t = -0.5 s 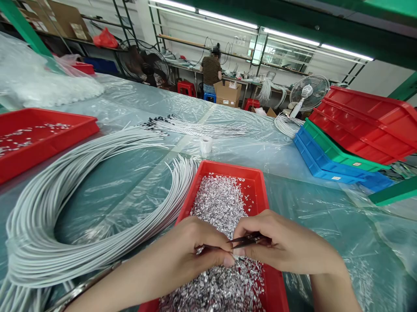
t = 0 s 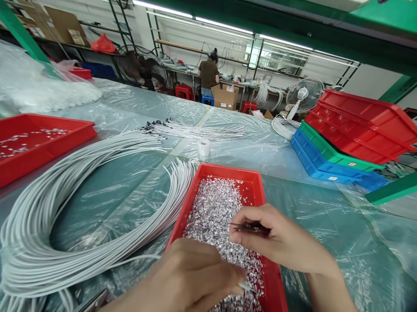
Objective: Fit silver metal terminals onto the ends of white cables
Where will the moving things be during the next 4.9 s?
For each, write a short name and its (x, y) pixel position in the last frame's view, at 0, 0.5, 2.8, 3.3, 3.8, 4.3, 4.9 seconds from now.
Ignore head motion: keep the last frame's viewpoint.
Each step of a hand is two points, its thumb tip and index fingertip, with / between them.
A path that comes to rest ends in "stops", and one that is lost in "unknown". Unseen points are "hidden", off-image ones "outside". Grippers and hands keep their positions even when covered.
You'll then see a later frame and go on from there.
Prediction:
dark thread snips: (253, 229) (261, 205) hidden (328, 192) (292, 198) (266, 197) (244, 206)
white cable: (241, 285) (236, 266) hidden hidden hidden hidden hidden
white cable: hidden hidden hidden hidden (184, 172) (219, 195) (223, 207)
left hand: (239, 285)/(249, 281) (230, 262)/(247, 249) (161, 229)/(161, 220) (195, 185)/(192, 179) (193, 174)/(194, 173) (227, 194)/(221, 214) (228, 202)/(220, 221)
right hand: (232, 238)/(233, 244) (241, 208)/(251, 217) unknown

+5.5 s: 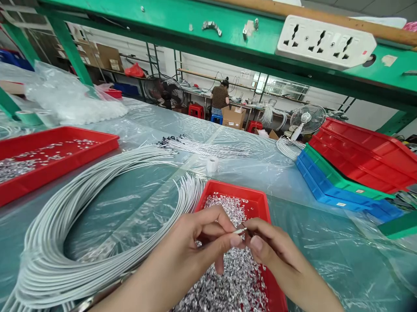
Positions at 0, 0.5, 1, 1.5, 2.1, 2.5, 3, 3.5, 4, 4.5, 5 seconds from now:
dark thread snips: (251, 235) (249, 234) (248, 238) (246, 235) (254, 221) (270, 230) (273, 232) (271, 230) (270, 228) stops
white cable: (237, 232) (237, 232) (241, 236) (240, 232) (235, 224) (242, 231) (244, 235) (243, 232) stops
left hand: (244, 235)/(233, 245) (237, 234)/(232, 249) (233, 244)/(239, 250) (230, 238)/(235, 245) (229, 227)/(232, 238) (234, 235)/(241, 240) (237, 238)/(242, 245) (236, 236)/(237, 247) (236, 236)/(237, 246) (238, 235)/(238, 246) (241, 232)/(243, 254)
right hand: (246, 240)/(232, 233) (244, 237)/(238, 231) (248, 240)/(241, 233) (248, 237)/(241, 231) (247, 222)/(241, 216) (243, 232)/(242, 234) (244, 238)/(248, 242) (244, 232)/(246, 240) (245, 231)/(245, 237) (245, 232)/(247, 238) (246, 233)/(250, 241)

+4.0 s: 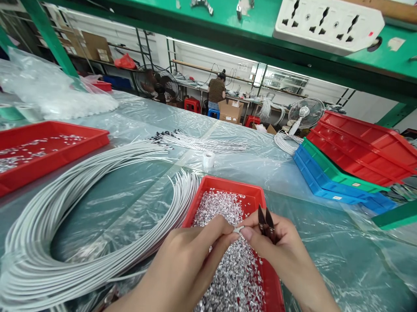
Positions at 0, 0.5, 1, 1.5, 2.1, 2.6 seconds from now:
left hand: (231, 234)/(231, 245) (232, 233)/(233, 244) (235, 231)/(237, 252) (241, 230)/(239, 263) (241, 225)/(230, 263) (238, 222)/(233, 256)

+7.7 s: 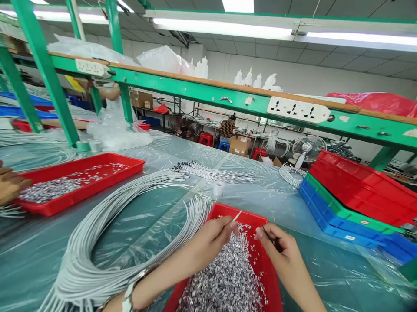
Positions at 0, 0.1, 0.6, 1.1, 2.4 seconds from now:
dark thread snips: (274, 240) (269, 238) (253, 239) (249, 241) (247, 242)
white cable: (235, 218) (238, 224) (238, 226) (240, 234) (245, 243)
left hand: (236, 222)/(236, 239) (237, 228)/(235, 245) (236, 232)/(240, 246) (242, 238)/(238, 262) (235, 249)/(244, 253)
right hand: (258, 228)/(263, 246) (253, 229)/(260, 246) (252, 240)/(245, 235) (251, 240)/(240, 234) (247, 243)/(239, 242)

